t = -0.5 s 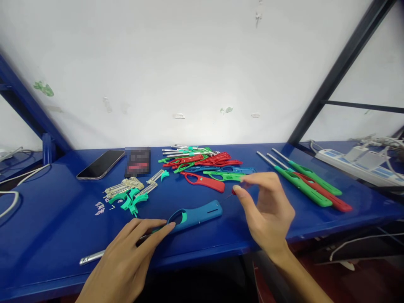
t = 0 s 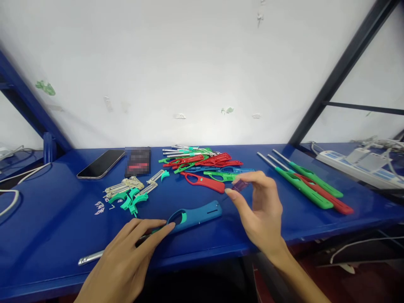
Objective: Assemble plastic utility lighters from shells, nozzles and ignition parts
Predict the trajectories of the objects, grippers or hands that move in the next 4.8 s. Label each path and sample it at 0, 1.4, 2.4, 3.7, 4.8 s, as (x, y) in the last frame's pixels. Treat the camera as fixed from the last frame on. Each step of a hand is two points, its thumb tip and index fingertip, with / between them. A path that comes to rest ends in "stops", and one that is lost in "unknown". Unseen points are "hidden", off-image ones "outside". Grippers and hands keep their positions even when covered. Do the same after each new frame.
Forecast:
small purple-handled screwdriver: (236, 187) (223, 178) (227, 178) (230, 172) (226, 178)
right hand: (230, 189)/(236, 178) (218, 176)/(212, 171) (217, 179)/(220, 174) (223, 175)/(222, 165) (219, 180)/(217, 167)

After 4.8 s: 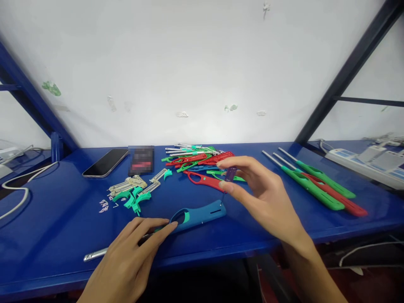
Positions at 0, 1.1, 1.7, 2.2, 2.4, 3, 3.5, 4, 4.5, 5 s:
small purple-handled screwdriver: (229, 178) hidden hidden hidden hidden hidden (250, 192) (246, 191) stops
blue lighter shell half with slot: (198, 215) (196, 219) (189, 227) (196, 220) (196, 220) (196, 219) (196, 221) (196, 219) (197, 228) (198, 231)
metal nozzle tube with green collar: (108, 251) (110, 252) (111, 252) (111, 252) (111, 251) (113, 250) (112, 253) (109, 249) (120, 246) (134, 247)
left hand: (155, 240)/(178, 222) (145, 244)/(179, 227) (147, 246)/(179, 228) (145, 247)/(179, 227) (146, 247)/(178, 227) (144, 248)/(180, 227) (147, 242)/(179, 227) (163, 236)/(175, 215) (168, 239)/(180, 222) (153, 241)/(172, 233)
right hand: (222, 180)/(221, 167) (214, 200)/(218, 204) (154, 207)/(169, 207) (112, 192)/(125, 188) (114, 180)/(130, 179) unknown

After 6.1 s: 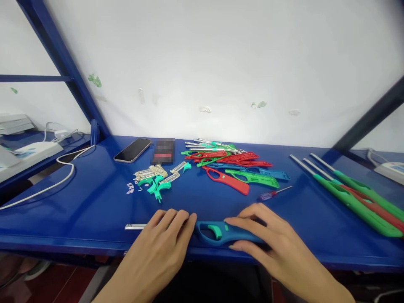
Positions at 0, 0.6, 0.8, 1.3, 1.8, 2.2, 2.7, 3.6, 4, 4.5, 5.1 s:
blue lighter shell half with slot: (226, 241) (226, 239) (223, 230) (216, 224) (218, 222) (219, 221) (217, 219) (216, 228) (216, 227) (220, 250) (222, 236)
blue lighter shell half with sticker: (227, 231) (227, 230) (225, 222) (217, 214) (219, 213) (220, 212) (218, 210) (217, 221) (216, 220) (228, 241) (225, 224)
metal nozzle tube with green collar: (150, 226) (151, 220) (145, 225) (141, 227) (140, 229) (141, 232) (138, 231) (140, 219) (141, 219) (149, 225) (149, 225)
mint green trigger: (215, 231) (217, 228) (214, 221) (205, 215) (206, 215) (211, 215) (207, 212) (205, 221) (205, 220) (211, 235) (212, 227)
left hand: (171, 230)/(195, 216) (171, 228)/(196, 214) (164, 227)/(191, 213) (164, 221)/(185, 209) (168, 223)/(185, 210) (179, 226)/(189, 209) (168, 224)/(184, 207) (175, 223)/(186, 210) (174, 221)/(185, 208) (165, 234)/(195, 217) (179, 226)/(194, 207)
right hand: (233, 240)/(224, 225) (232, 236)/(224, 221) (240, 224)/(235, 211) (260, 219)/(245, 200) (257, 216)/(243, 202) (254, 212)/(243, 206) (255, 210)/(241, 201) (250, 221)/(250, 212) (253, 220)/(257, 210) (250, 206)/(248, 212) (242, 229)/(236, 233)

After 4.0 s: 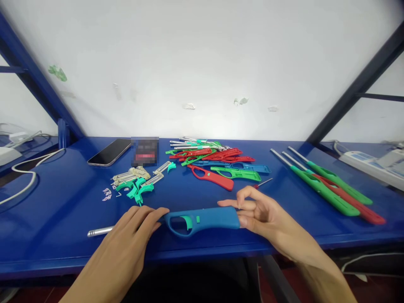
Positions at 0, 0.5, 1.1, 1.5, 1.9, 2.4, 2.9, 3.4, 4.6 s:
blue lighter shell half with slot: (199, 228) (204, 250) (206, 236) (206, 231) (206, 234) (206, 232) (206, 233) (205, 231) (205, 229)
blue lighter shell half with sticker: (200, 220) (216, 239) (211, 223) (216, 192) stops
metal nozzle tube with green collar: (116, 229) (131, 233) (128, 234) (127, 232) (131, 232) (130, 235) (130, 229) (134, 232) (128, 229)
clear gas tank: hidden hidden hidden (222, 222) (225, 225) (225, 221) (225, 221) (224, 222) (216, 214)
mint green trigger: (187, 222) (197, 235) (197, 228) stops
left hand: (154, 226)/(168, 211) (148, 241)/(179, 219) (161, 231)/(177, 209) (160, 230)/(176, 216) (163, 230)/(178, 217) (166, 232)/(180, 216) (160, 229)/(182, 218) (167, 226)/(174, 221) (185, 221)/(192, 204)
right hand: (234, 216)/(239, 206) (232, 203)/(231, 208) (225, 226)/(219, 231) (231, 210)/(226, 209) (210, 237)/(211, 223) (221, 221)/(219, 217) (220, 224)/(215, 220) (220, 224)/(214, 219) (220, 214)/(211, 210)

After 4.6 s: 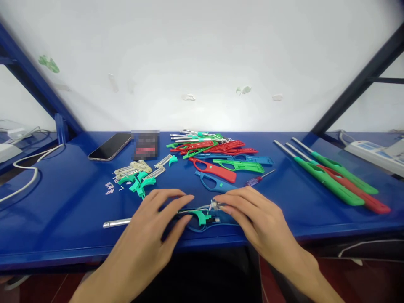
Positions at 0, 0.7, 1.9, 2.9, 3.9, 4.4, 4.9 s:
blue lighter shell half with slot: (209, 221) (212, 214) (219, 221) (201, 223) (207, 219) stops
metal nozzle tube with green collar: (133, 221) (139, 217) (144, 218) (144, 218) (144, 218) (117, 221) (137, 227)
clear gas tank: (220, 205) (240, 192) (215, 217) (154, 185) stops
mint green trigger: (201, 217) (198, 215) hidden (193, 219) (182, 200) hidden hidden
left hand: (189, 213)/(195, 197) (196, 206)/(206, 204) (200, 216)/(213, 223) (128, 194)/(137, 190) (168, 194)/(174, 199) (184, 203)/(189, 200) (162, 213)/(180, 219)
right hand: (224, 206)/(215, 202) (248, 190)/(235, 190) (228, 216)/(213, 213) (215, 219)/(204, 213) (224, 224)/(213, 221) stops

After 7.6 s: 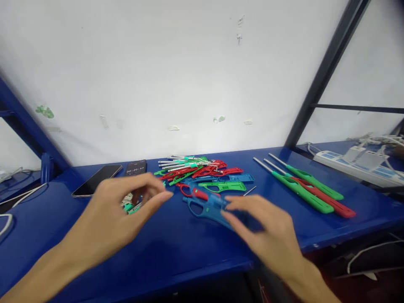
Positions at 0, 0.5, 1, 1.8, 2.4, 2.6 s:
blue lighter shell half with slot: (214, 207) (218, 188) stops
green utility lighter: (302, 191) (302, 191) (295, 187) (287, 182) (190, 253) (191, 251)
left hand: (170, 191)/(162, 198) (139, 235)/(121, 267) (130, 246)/(121, 267) (120, 241)/(108, 272) (146, 268)/(150, 268) (163, 269)/(170, 259)
right hand: (226, 210)/(226, 207) (274, 177)/(281, 185) (292, 189)/(305, 188) (296, 190)/(294, 190) (207, 259)/(200, 240) (242, 211)/(229, 207)

